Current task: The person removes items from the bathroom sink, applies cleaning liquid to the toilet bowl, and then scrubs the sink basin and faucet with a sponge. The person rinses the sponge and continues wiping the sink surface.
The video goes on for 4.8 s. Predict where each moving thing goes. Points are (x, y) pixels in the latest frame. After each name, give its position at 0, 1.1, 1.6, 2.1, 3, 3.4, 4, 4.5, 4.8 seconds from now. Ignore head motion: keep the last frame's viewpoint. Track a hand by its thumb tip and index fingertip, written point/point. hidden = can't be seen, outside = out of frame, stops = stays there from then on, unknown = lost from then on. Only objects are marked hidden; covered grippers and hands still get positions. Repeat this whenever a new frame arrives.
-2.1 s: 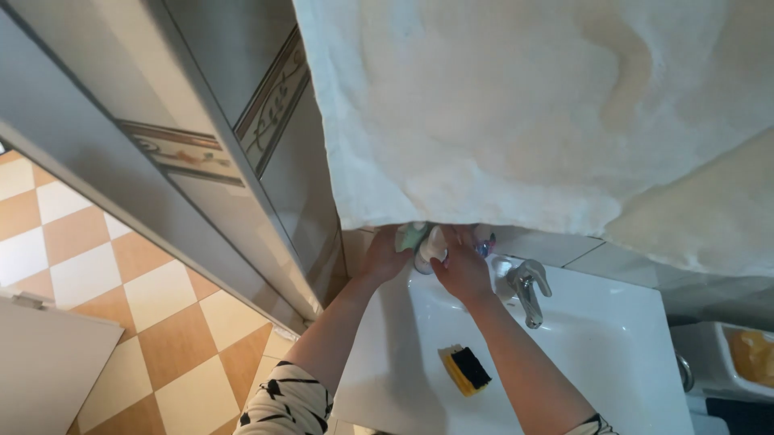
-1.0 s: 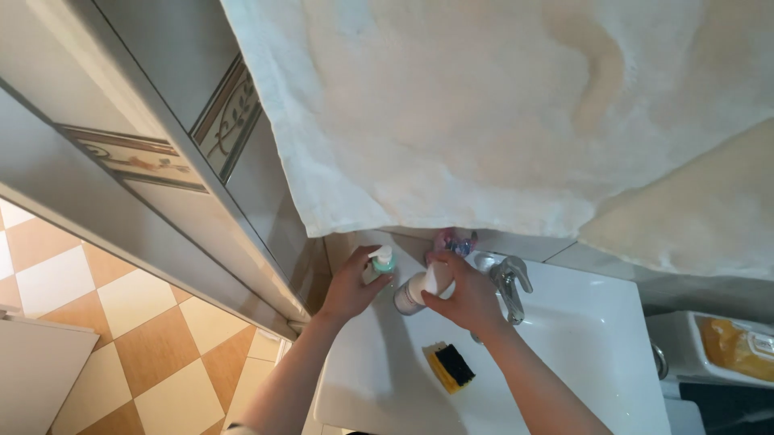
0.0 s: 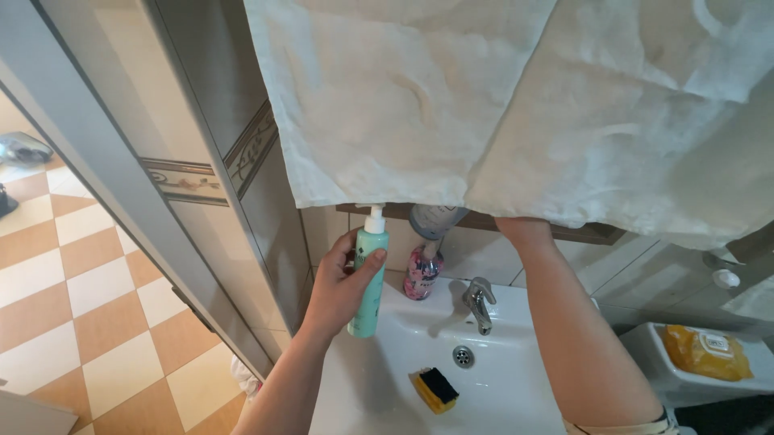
mint green pump bottle: (368, 275) (373, 289) (387, 247) (407, 215) hidden hidden (413, 205) (413, 205) hidden
left hand: (383, 250)/(371, 232) (389, 272)/(376, 244) (408, 220)/(389, 203) (415, 197)/(398, 182) (417, 192)/(404, 179) (418, 195)/(400, 188) (407, 309)/(395, 280) (391, 392)/(380, 368) (388, 419)/(378, 396)
right hand: (475, 201)/(488, 171) (411, 255)/(418, 223) (403, 289)/(418, 250) (407, 268)/(414, 231) (412, 264)/(422, 224) (410, 256)/(426, 217) (419, 314)/(438, 273) (446, 398)/(444, 393) (440, 389)/(454, 388)

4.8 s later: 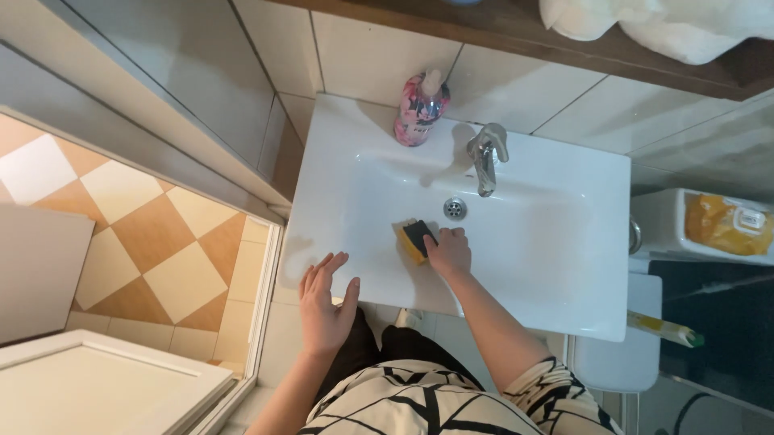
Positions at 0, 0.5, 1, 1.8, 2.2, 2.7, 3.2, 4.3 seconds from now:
yellow and black sponge: (417, 240) (410, 244) (418, 264) (424, 244) (412, 244) (410, 238) (413, 232) (431, 252)
left hand: (356, 280)/(346, 257) (344, 318)/(330, 300) (335, 305)/(324, 287) (333, 242)/(322, 216) stops
right hand: (425, 237)/(441, 234) (409, 254)/(413, 238) (432, 269)/(412, 262) (420, 251)/(423, 245) (411, 248)/(415, 246) (410, 240)/(415, 242) (416, 233)/(420, 238) (429, 255)/(435, 252)

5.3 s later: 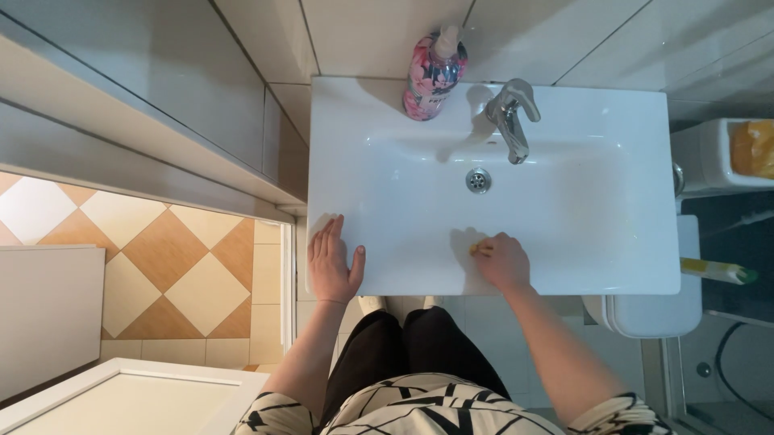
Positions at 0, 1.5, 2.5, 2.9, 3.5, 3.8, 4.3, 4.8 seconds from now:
yellow and black sponge: (480, 250) hidden (439, 236) (433, 218) (434, 223) (437, 230) (437, 236) (370, 268)
left hand: (361, 249)/(340, 220) (359, 249)/(340, 222) (360, 250)/(341, 222) (360, 250)/(340, 223) (361, 249)/(340, 222) (361, 249)/(341, 222) (361, 248)/(341, 222) (314, 244)/(299, 218)
right hand: (477, 254)/(479, 253) (455, 249)/(456, 251) (442, 239)/(441, 240) (435, 220)/(438, 222) (438, 223)/(439, 227) (440, 234)/(442, 232) (433, 240)/(436, 235) (366, 276)/(367, 268)

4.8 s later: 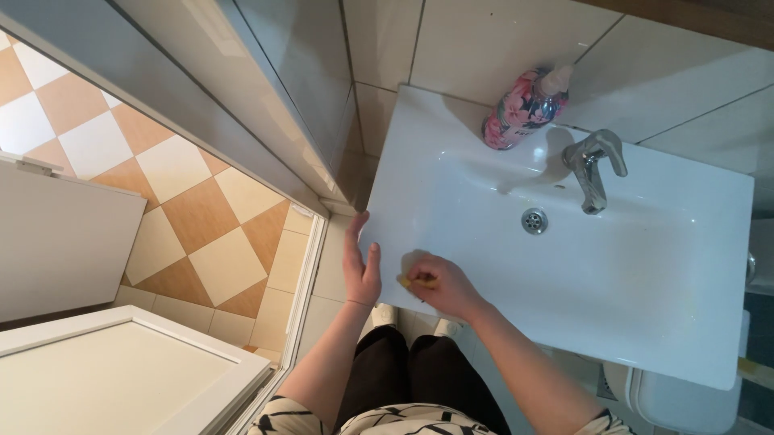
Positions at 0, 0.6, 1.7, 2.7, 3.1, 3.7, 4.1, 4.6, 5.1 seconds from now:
yellow and black sponge: (415, 282) (393, 293) (488, 279) (449, 279) stops
left hand: (372, 244)/(362, 215) (360, 246)/(346, 215) (395, 264)/(376, 226) (406, 266)/(390, 232) (410, 270)/(392, 234) stops
right hand: (409, 288)/(412, 280) (388, 297)/(387, 298) (484, 286)/(482, 280) (445, 285)/(449, 280) (445, 285)/(448, 280) (451, 276)/(452, 275) (451, 279)/(452, 277) (453, 284)/(452, 282) (450, 277)/(449, 278)

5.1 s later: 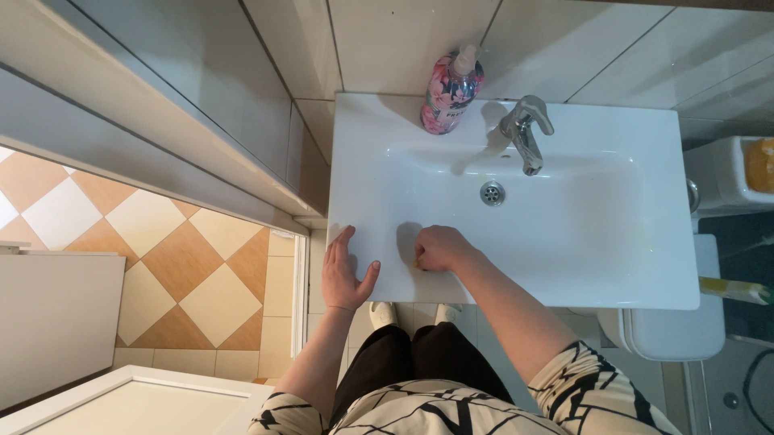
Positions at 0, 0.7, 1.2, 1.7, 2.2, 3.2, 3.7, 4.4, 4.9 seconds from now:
yellow and black sponge: (420, 260) (417, 265) (418, 262) (414, 257) (417, 250) (543, 276) (542, 290) (618, 253) (624, 262)
left hand: (377, 263)/(353, 232) (376, 264)/(352, 232) (377, 265)/(353, 233) (377, 265)/(353, 233) (376, 265)/(352, 233) (366, 259)/(345, 231) (511, 286)/(495, 253) (557, 269)/(533, 246) (561, 267)/(536, 245)
right hand: (419, 262)/(419, 262) (421, 266)/(420, 268) (418, 263)/(419, 266) (415, 260)/(417, 261) (413, 258)/(417, 258) (540, 287)/(536, 276) (546, 307)/(538, 295) (606, 270)/(607, 254) (627, 280)/(618, 267)

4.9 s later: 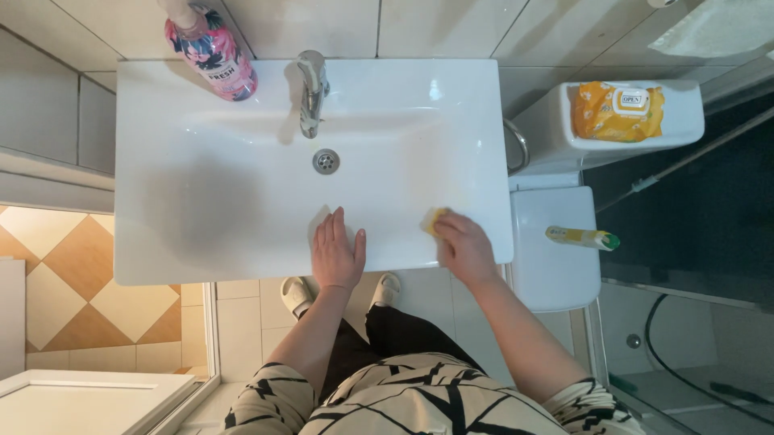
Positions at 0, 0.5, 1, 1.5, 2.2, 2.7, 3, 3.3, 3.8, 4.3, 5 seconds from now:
yellow and black sponge: (439, 222) (387, 221) (431, 175) (430, 206) (470, 195) (464, 207) (466, 161) (463, 198) (463, 185) (460, 160) (467, 177)
left hand: (362, 232)/(341, 212) (365, 231)/(341, 210) (366, 233)/(341, 210) (353, 231)/(333, 207) (388, 230)/(367, 203) (387, 229)/(368, 204) (383, 232)/(366, 207) (382, 229)/(366, 205) (375, 222)/(357, 202) (430, 216)/(410, 195) (441, 216)/(414, 196)
right hand: (442, 240)/(433, 228) (386, 234)/(385, 221) (417, 211)/(426, 179) (434, 222)/(426, 209) (467, 208)/(465, 190) (460, 209)/(461, 204) (465, 164)/(467, 160) (459, 202)/(462, 199) (460, 190)/(463, 187) (459, 164)/(460, 161) (464, 178)/(466, 176)

